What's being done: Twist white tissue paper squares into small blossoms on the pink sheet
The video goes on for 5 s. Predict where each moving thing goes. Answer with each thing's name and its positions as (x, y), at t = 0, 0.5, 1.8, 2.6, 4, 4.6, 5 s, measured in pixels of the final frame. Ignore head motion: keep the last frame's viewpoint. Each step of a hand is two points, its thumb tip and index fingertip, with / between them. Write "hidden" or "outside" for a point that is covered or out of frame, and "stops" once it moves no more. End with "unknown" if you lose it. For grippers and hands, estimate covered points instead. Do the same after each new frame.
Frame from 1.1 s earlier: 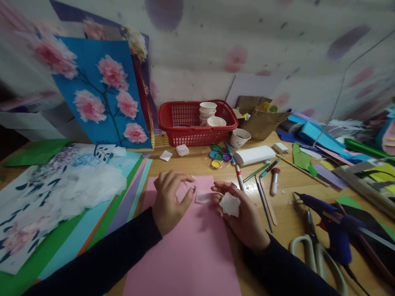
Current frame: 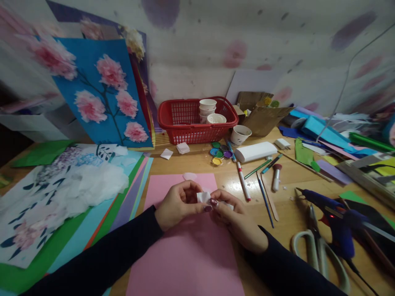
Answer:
stack of white tissue squares: (227, 206) (229, 209) (233, 207) (229, 205) (220, 200) (220, 211) (220, 214)
white tissue square: (204, 197) (199, 202) (210, 196) (206, 193) (205, 194) (201, 207) (200, 210)
left hand: (214, 209)/(201, 195) (212, 208)/(196, 203) (206, 202)/(209, 197) (193, 181)/(192, 184) (206, 202)/(195, 202) (200, 211)/(198, 204) (201, 217)/(196, 206)
right hand: (212, 200)/(211, 204) (211, 202)/(208, 208) (212, 198)/(206, 198) (212, 199)/(210, 204) (219, 204)/(228, 203) (202, 210)/(199, 210) (200, 214)/(199, 219)

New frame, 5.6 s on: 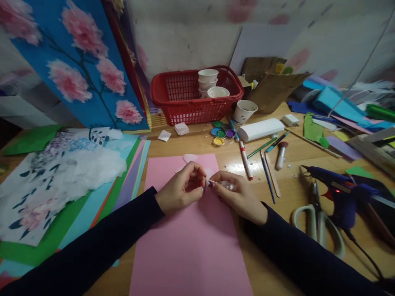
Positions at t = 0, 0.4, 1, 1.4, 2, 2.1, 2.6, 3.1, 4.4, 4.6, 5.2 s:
stack of white tissue squares: (228, 186) (227, 187) (226, 188) (229, 183) (232, 181) (232, 182) (237, 178) (231, 186) (234, 187) stops
white tissue square: (207, 183) (206, 182) (205, 182) (204, 176) (203, 172) (206, 173) (204, 176) hidden hidden hidden hidden
white tissue square: hidden hidden hidden hidden hidden hidden hidden (210, 176) (209, 175) (209, 182) (212, 185)
left hand: (206, 193)/(204, 180) (203, 189)/(204, 179) (202, 189)/(201, 177) (191, 175)/(187, 165) (194, 165)/(194, 170) (187, 159)/(187, 165) (188, 166)/(185, 157) (207, 177)/(206, 178) (204, 181)/(202, 176) (211, 184)/(206, 178) (213, 185)/(206, 179)
right hand: (209, 182)/(210, 189) (207, 183)/(209, 190) (207, 184)/(206, 188) (211, 178)/(210, 182) (212, 175)/(212, 180) (213, 175)/(212, 180) (219, 170)/(217, 163) (214, 180)/(209, 171) (212, 183)/(214, 186) (211, 188)/(214, 192) (216, 187)/(219, 192)

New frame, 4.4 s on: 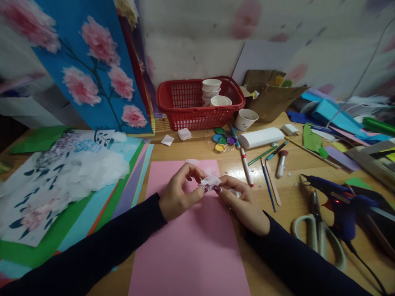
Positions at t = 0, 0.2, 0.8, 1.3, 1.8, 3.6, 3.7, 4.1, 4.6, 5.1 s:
stack of white tissue squares: (235, 193) (233, 195) (234, 195) (237, 196) (233, 197) (235, 188) (233, 190) (228, 196) (224, 202) (227, 193)
white tissue square: (210, 181) (211, 188) (213, 191) (212, 186) (213, 191) (207, 181) (207, 180) hidden hidden hidden
left hand: (206, 187)/(204, 181) (213, 190)/(208, 184) (215, 191)/(208, 185) (212, 190)/(202, 187) (211, 196)/(204, 198) (187, 166)/(184, 164) (186, 167)/(182, 158) (215, 197)/(216, 187) (218, 200)/(216, 193) (202, 182)/(198, 186)
right hand: (213, 189)/(215, 192) (213, 194)/(215, 198) (218, 193)/(220, 198) (219, 189)/(225, 193) (214, 192)/(215, 196) (218, 180)/(216, 183) (227, 173)/(221, 176) (237, 165)/(215, 173) (234, 168)/(208, 175) (226, 178)/(214, 179)

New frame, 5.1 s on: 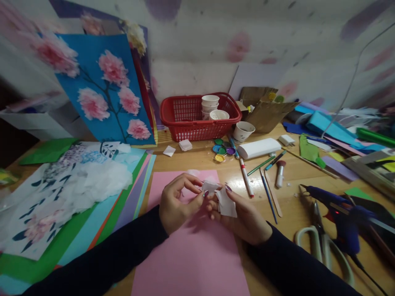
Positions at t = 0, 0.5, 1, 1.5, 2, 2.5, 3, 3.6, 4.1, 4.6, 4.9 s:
stack of white tissue squares: (227, 204) (231, 204) (230, 201) (226, 204) (231, 205) (229, 214) (228, 208) (234, 204) (230, 207) (233, 203) (232, 203)
white tissue square: (210, 188) (211, 193) (206, 202) (212, 205) (204, 199) (202, 205) (202, 208) (209, 196) (210, 206) (213, 196) (207, 189)
left hand: (203, 193)/(198, 197) (211, 199)/(206, 188) (218, 207)/(208, 199) (216, 206)/(202, 206) (214, 201)/(194, 198) (213, 196)/(197, 193) (215, 193)/(201, 188) (215, 203)/(209, 187) (219, 216)/(213, 199) (216, 205)/(211, 192) (196, 176)/(194, 177)
right hand: (225, 189)/(214, 189) (225, 188)/(216, 193) (215, 201)/(218, 204) (216, 199)/(218, 201) (221, 204)/(221, 210) (210, 214)/(210, 225) (208, 204)/(212, 209) (216, 196)/(217, 204) (210, 205)/(215, 213) (215, 198)/(217, 205) (213, 198)/(215, 205)

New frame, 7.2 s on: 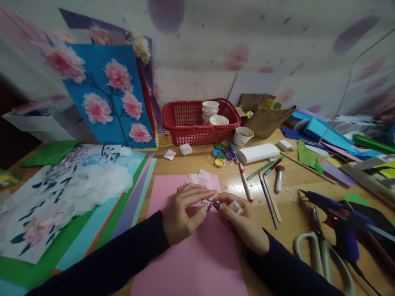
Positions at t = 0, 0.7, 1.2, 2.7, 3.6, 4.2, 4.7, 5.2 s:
stack of white tissue squares: (235, 207) (235, 208) (234, 206) (235, 206) (232, 206) (232, 198) hidden hidden
white tissue square: (212, 200) (211, 202) (206, 196) (211, 198) (208, 194) (213, 197) (217, 197) (221, 198)
left hand: (208, 205)/(217, 195) (213, 205)/(204, 207) (199, 187)/(197, 183) (204, 203)/(220, 194) (192, 180)/(194, 181) (201, 190)/(200, 169) (222, 200)/(228, 188) (205, 189)/(215, 190)
right hand: (215, 202)/(212, 204) (215, 200)/(213, 208) (214, 201)/(213, 204) (216, 199)/(213, 201) (212, 201)/(214, 204) (224, 197)/(219, 195) (233, 188)/(225, 183) unknown

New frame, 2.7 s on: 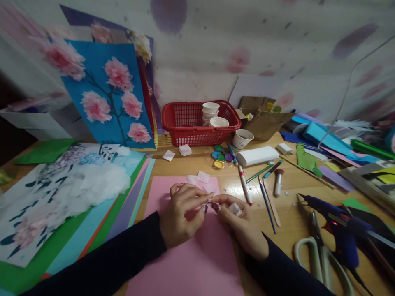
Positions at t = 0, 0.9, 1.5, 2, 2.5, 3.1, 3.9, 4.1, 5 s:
stack of white tissue squares: (235, 210) (231, 209) (231, 201) hidden hidden hidden hidden hidden hidden
white tissue square: (210, 201) (207, 196) (211, 200) (216, 200) (220, 200) (218, 199) (211, 199) stops
left hand: (203, 206)/(219, 197) (191, 182)/(193, 183) (199, 192)/(199, 171) (220, 203)/(227, 191) (203, 191)/(214, 192) (201, 203)/(207, 195) (190, 218)/(194, 219) (183, 212)/(186, 212) (195, 216)/(192, 206)
right hand: (214, 202)/(212, 204) (211, 204)/(213, 207) (223, 200)/(218, 198) (232, 191)/(224, 185) unknown

